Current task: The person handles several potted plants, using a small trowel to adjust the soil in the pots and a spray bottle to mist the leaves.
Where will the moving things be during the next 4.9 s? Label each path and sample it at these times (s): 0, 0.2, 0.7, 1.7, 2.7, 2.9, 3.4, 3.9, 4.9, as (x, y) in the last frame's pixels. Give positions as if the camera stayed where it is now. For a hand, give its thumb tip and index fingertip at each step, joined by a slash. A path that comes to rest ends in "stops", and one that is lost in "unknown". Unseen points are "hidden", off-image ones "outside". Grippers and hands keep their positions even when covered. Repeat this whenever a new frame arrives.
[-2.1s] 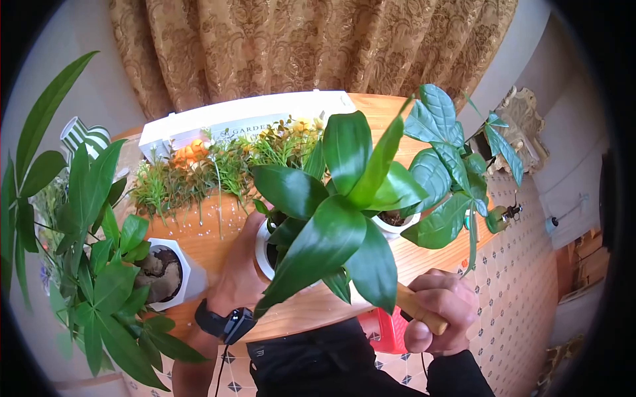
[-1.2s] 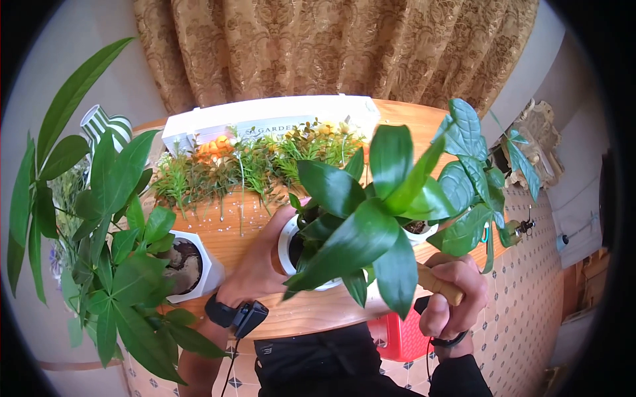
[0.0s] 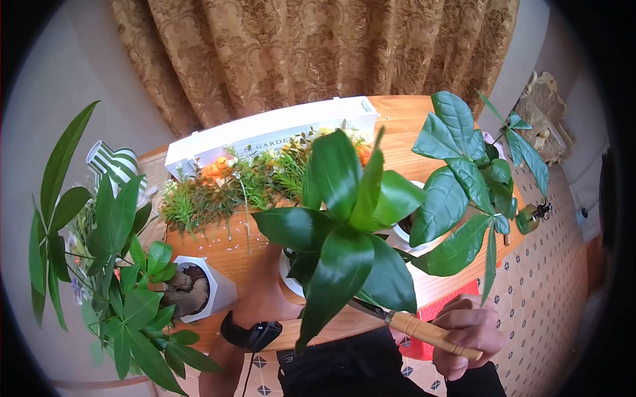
small trowel with wooden handle: (405, 324) (404, 323) (386, 332) (416, 313) (380, 286) (382, 287) (386, 281) (388, 283) (378, 284)
left hand: (316, 300)/(299, 251) (322, 302)/(302, 243) (331, 310)/(305, 227) (329, 307)/(300, 224) (328, 307)/(303, 226) (328, 306)/(303, 226) (329, 299)/(296, 220) (328, 297)/(297, 220) (327, 298)/(291, 220)
right hand: (446, 357)/(461, 336) (442, 358)/(459, 336) (403, 373)/(429, 354) (456, 366)/(480, 317) (378, 315)/(394, 293) (379, 316)/(395, 293) (385, 313)/(404, 286) (386, 312)/(403, 288) (380, 310)/(391, 284)

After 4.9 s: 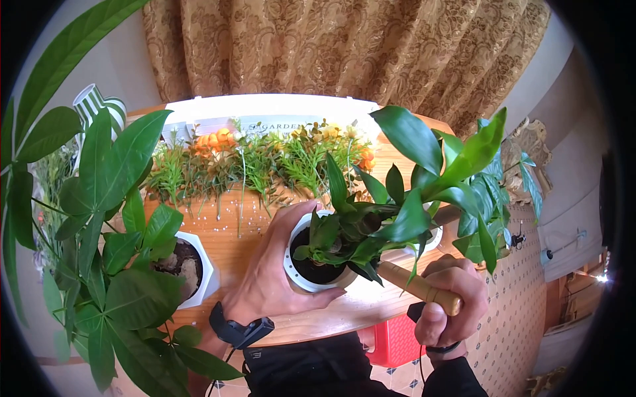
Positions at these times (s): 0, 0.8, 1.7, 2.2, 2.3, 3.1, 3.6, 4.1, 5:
right hand: (403, 304)/(416, 279) (428, 305)/(446, 267) (420, 304)/(437, 264) (427, 308)/(440, 269) (434, 303)/(446, 267) (431, 304)/(433, 282) (446, 305)/(451, 269) (428, 289)/(449, 256) (461, 297)/(451, 263)

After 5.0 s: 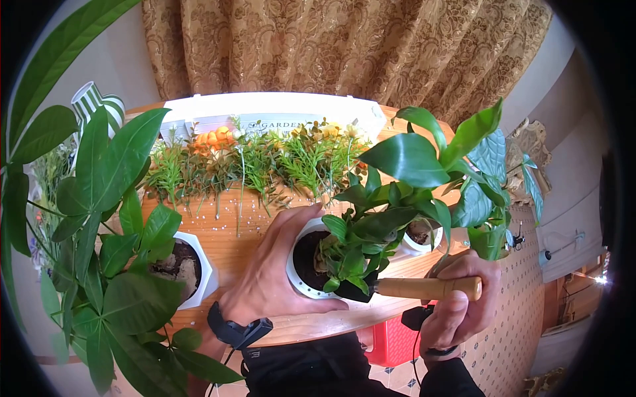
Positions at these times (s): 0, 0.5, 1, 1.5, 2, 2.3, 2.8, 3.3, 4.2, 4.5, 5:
small trowel with wooden handle: (401, 288) (407, 281) (407, 277) (396, 288) (402, 286) (403, 282) (411, 278) (417, 272) (414, 264) stops
right hand: (462, 300)/(452, 266) (449, 288)/(457, 256) (452, 280)/(455, 253) (442, 292)/(448, 265) (454, 290)/(453, 263) (449, 285)/(450, 261) (463, 279)/(457, 256) (471, 274)/(462, 249) (457, 264)/(458, 237) stops

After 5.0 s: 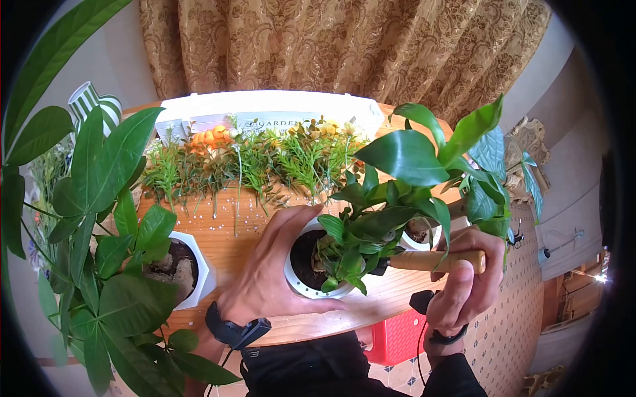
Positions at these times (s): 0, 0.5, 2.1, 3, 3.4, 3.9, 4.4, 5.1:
small trowel with wooden handle: (412, 261) (412, 260) (407, 279) (414, 274) (412, 264) (410, 260) (412, 263) (402, 277)
right hand: (453, 263)/(454, 238) (453, 263)/(455, 235) (444, 286)/(453, 257) (457, 280)/(459, 251) (450, 265)/(454, 239) (453, 260)/(453, 234) (453, 265)/(453, 238) (450, 282)/(453, 253)

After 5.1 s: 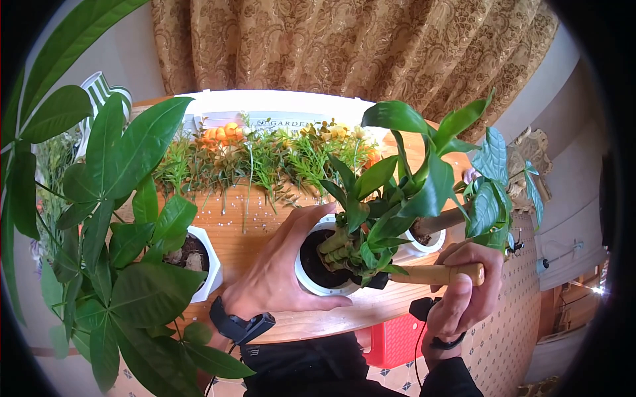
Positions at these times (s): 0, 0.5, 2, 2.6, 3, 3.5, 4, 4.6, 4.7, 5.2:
dracaena plant in round white pot: (350, 242) hidden (349, 242) (336, 236) (331, 235) (332, 235) (332, 234) (333, 235) (332, 234) (318, 229)
small trowel with wooden handle: (411, 275) (416, 274) (406, 283) (440, 298) (428, 292) (433, 294) (432, 299) (433, 284) (435, 285) (455, 299)
right hand: (457, 279)/(459, 253) (463, 279)/(461, 252) (454, 285)/(454, 261) (505, 324)/(490, 298) (481, 312)/(468, 291) (489, 306)/(471, 288) (494, 317)/(476, 296) (496, 290)/(480, 288) (499, 292)/(481, 289) (512, 309)/(494, 296)

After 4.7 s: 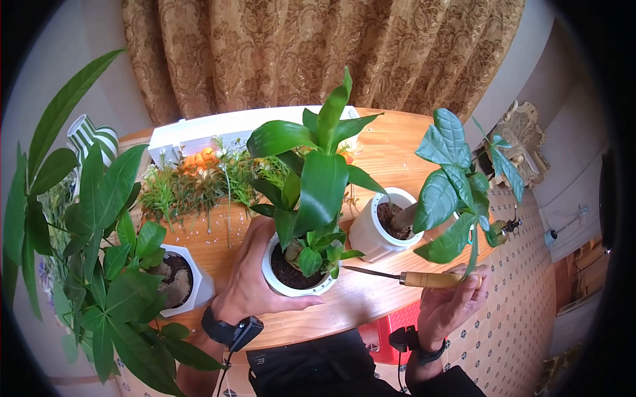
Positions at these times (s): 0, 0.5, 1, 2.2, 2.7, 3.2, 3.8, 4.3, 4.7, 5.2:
dracaena plant in round white pot: (302, 240) (291, 237) (288, 239) (283, 244) stops
small trowel with wooden handle: (411, 279) (438, 290) (452, 289) (495, 264) (493, 250) (504, 233) (477, 244) (472, 288) (462, 274) (459, 268)
money tree in round white pot: (408, 215) (408, 215) (408, 215) (401, 207) (421, 216) (422, 223) stops
left hand: (313, 301)/(294, 223) (305, 302)/(282, 221) (309, 322)/(253, 239) (395, 252)/(389, 235) (414, 251)/(401, 218) (406, 263)/(383, 208) (414, 260)/(385, 194) (413, 266)/(387, 197) stops
right hand: (481, 279)/(464, 278) (502, 294)/(482, 283) (504, 284)/(487, 277) (539, 276)/(524, 260) (525, 256)/(514, 245) (504, 238)/(500, 223) (531, 239)/(517, 231) (509, 282)/(510, 268) (503, 278)/(497, 264) (509, 280)/(501, 263)

